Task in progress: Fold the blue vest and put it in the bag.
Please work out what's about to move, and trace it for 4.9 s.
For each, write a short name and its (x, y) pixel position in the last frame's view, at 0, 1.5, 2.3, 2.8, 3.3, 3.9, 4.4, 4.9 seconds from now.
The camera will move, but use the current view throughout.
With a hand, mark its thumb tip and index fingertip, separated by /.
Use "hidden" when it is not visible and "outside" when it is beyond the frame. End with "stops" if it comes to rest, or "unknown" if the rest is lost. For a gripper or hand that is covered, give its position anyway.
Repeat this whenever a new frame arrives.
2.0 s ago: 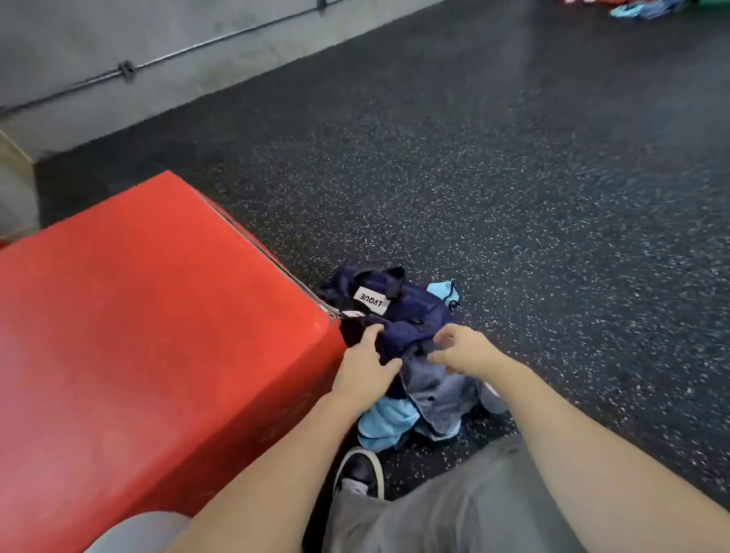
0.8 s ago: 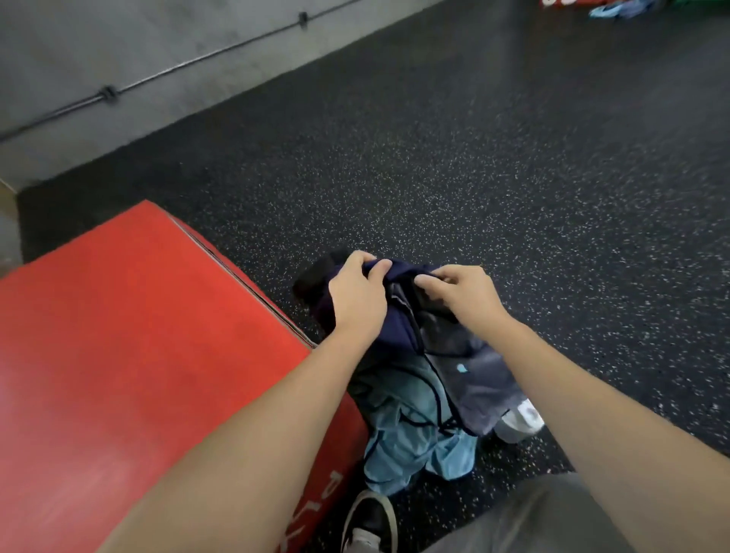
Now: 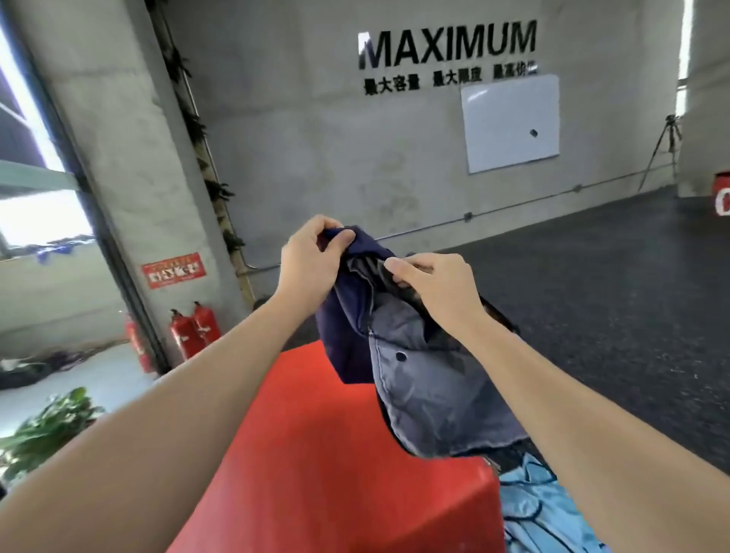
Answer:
navy duffel bag: (408, 348) (200, 542) (207, 541) (189, 542) (138, 549) outside outside outside
left hand: (348, 233)/(346, 235) (144, 519)/(148, 500) (133, 542)/(135, 513) (115, 541)/(119, 517) (40, 550)/(45, 523) outside outside (3, 551)/(3, 528)
right hand: (387, 262)/(392, 281) (170, 508)/(189, 492) (173, 523)/(205, 486) (205, 493)/(187, 475) (159, 485)/(170, 470) (68, 477)/(106, 469) outside/(31, 526) (28, 507)/(80, 461)

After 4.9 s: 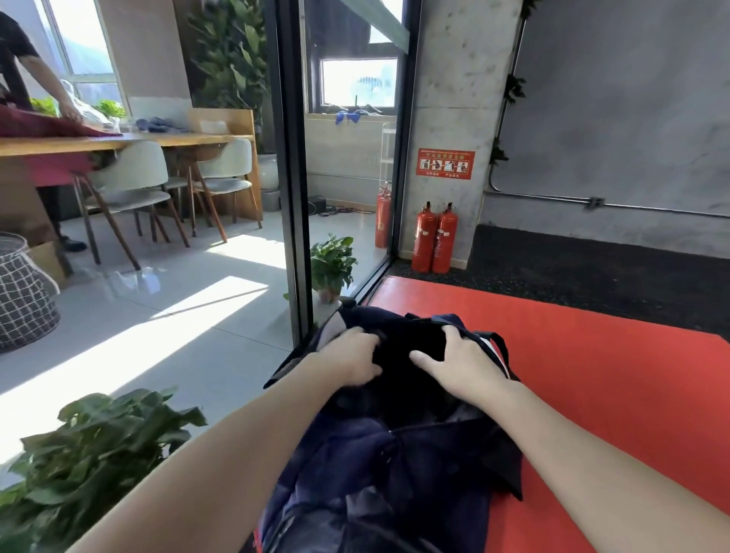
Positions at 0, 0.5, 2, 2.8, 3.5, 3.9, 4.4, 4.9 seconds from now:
navy duffel bag: (390, 436) (388, 454) outside (622, 435) stops
left hand: (382, 371)/(375, 347) (394, 399)/(357, 416) (487, 379)/(465, 395) outside outside outside outside unknown
right hand: (413, 350)/(442, 328) (391, 404)/(414, 405) (533, 389)/(526, 382) outside outside outside outside unknown

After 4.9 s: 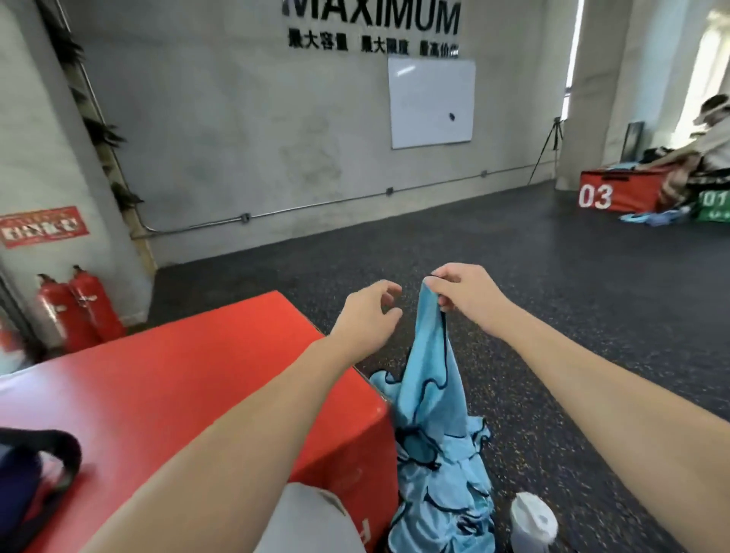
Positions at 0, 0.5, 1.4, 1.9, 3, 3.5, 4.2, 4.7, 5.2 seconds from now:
light blue vest with black trim: (431, 393) (394, 325) (255, 203) (112, 228) (199, 438) (190, 443) (192, 443) (182, 446) (182, 443)
left hand: (397, 311)/(400, 292) (336, 130)/(329, 111) outside outside (100, 430)/(103, 430) (169, 463)/(173, 441) (137, 444)/(147, 439) (78, 457)/(88, 448) (121, 456)/(119, 457)
right hand: (429, 282)/(429, 287) (343, 99)/(341, 112) outside outside/(243, 14) (242, 378)/(243, 372) (201, 455)/(207, 440) (242, 407)/(233, 407) (288, 395)/(278, 393) (240, 401)/(243, 399)

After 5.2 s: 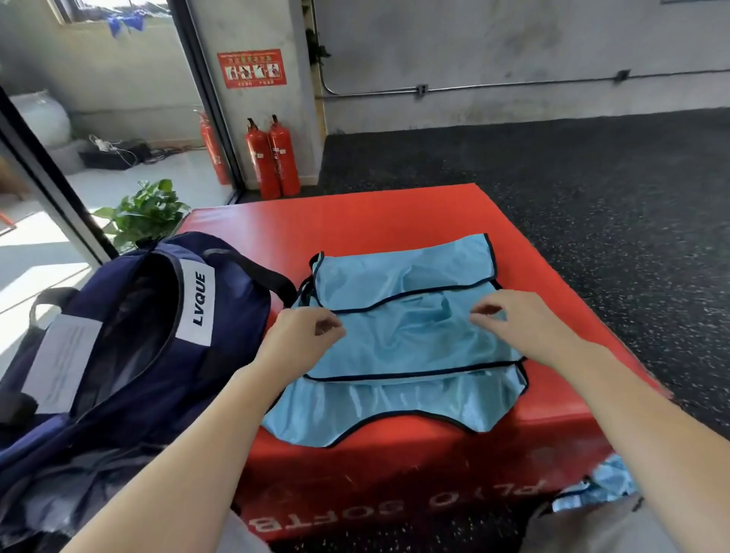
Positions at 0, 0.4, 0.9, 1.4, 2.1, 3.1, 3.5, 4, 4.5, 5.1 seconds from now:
light blue vest with black trim: (401, 340) (399, 340) (398, 340) (391, 340) (406, 347) (406, 349) (401, 354) (453, 211) (540, 16) (402, 257)
left hand: (345, 329)/(343, 329) (364, 312)/(362, 300) (349, 293)/(359, 295) (333, 302)/(345, 294) (317, 341)/(338, 346) (317, 363)/(320, 359) (293, 296)/(298, 294) outside unknown
right hand: (468, 318)/(469, 316) (393, 302)/(391, 301) (374, 307)/(372, 296) (401, 297)/(394, 294) (510, 350)/(488, 352) (499, 364)/(491, 358) (517, 309)/(514, 306) outside unknown

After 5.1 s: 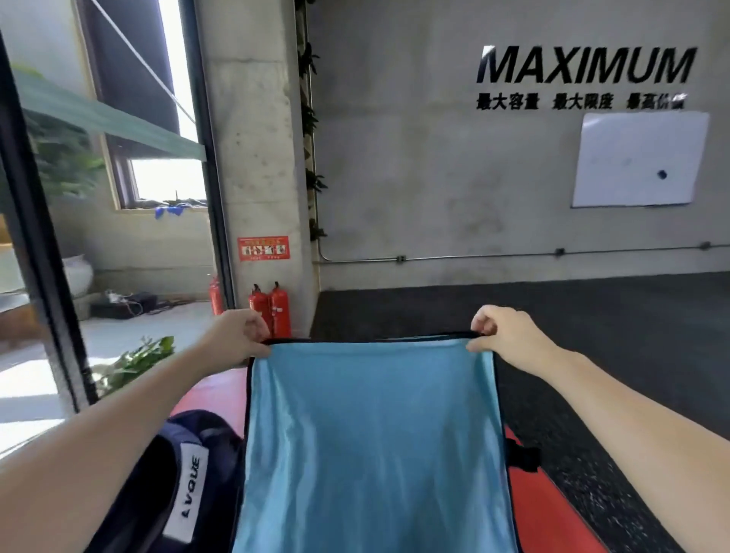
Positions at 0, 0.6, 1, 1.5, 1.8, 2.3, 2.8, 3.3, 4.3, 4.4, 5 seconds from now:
light blue vest with black trim: (374, 450) (372, 385) (371, 270) (380, 482) outside outside outside outside outside outside outside
left hand: (263, 359)/(264, 344) (303, 285)/(292, 292) (279, 224)/(279, 225) (246, 532)/(256, 528) (255, 536)/(249, 540) (269, 475)/(290, 468) (381, 461)/(386, 445) (430, 435)/(435, 429) (374, 470)/(381, 459) (346, 481)/(353, 469) (296, 485)/(304, 482)
right hand: (467, 349)/(475, 337) (439, 285)/(440, 283) (460, 228)/(463, 225) (507, 535)/(506, 528) (531, 529)/(527, 532) (487, 469)/(481, 470) (460, 441)/(463, 439) (460, 434)/(458, 435) (445, 454)/(441, 446) (437, 472)/(434, 465) (466, 486)/(465, 483)

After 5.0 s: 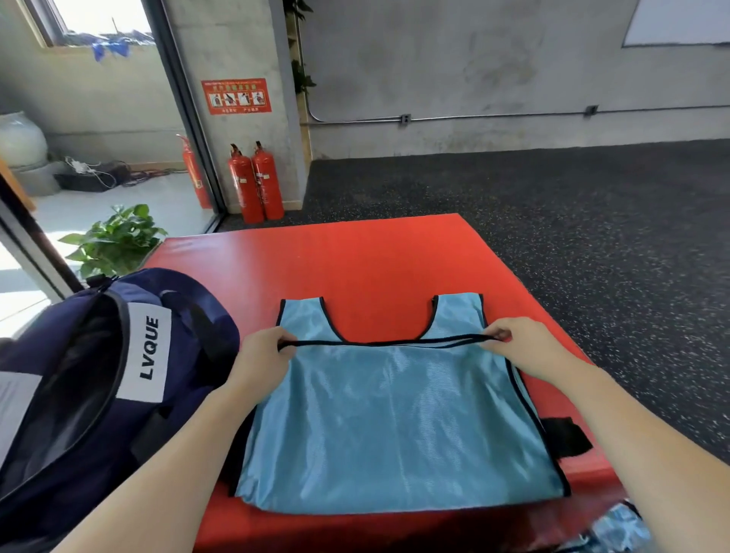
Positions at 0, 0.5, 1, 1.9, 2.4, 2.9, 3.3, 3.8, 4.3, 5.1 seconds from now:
light blue vest with black trim: (397, 413) (396, 393) (391, 376) (392, 369) (385, 366) (385, 368) (396, 353) (422, 323) (394, 365) (393, 397)
left hand: (289, 346)/(298, 342) (296, 325)/(294, 311) (284, 293)/(285, 293) (323, 323)/(321, 306) (306, 375)/(288, 351) (313, 426)/(305, 407) (322, 392)/(289, 370) (349, 325)/(329, 304) (318, 410)/(320, 385) (337, 529)/(333, 494)
right hand: (482, 346)/(482, 343) (470, 321)/(475, 313) (478, 286)/(477, 284) (432, 319)/(434, 307) (455, 382)/(466, 346) (465, 428)/(465, 402) (501, 441)/(478, 416) (471, 407)/(475, 401) (346, 458)/(352, 446) (501, 508)/(492, 462)

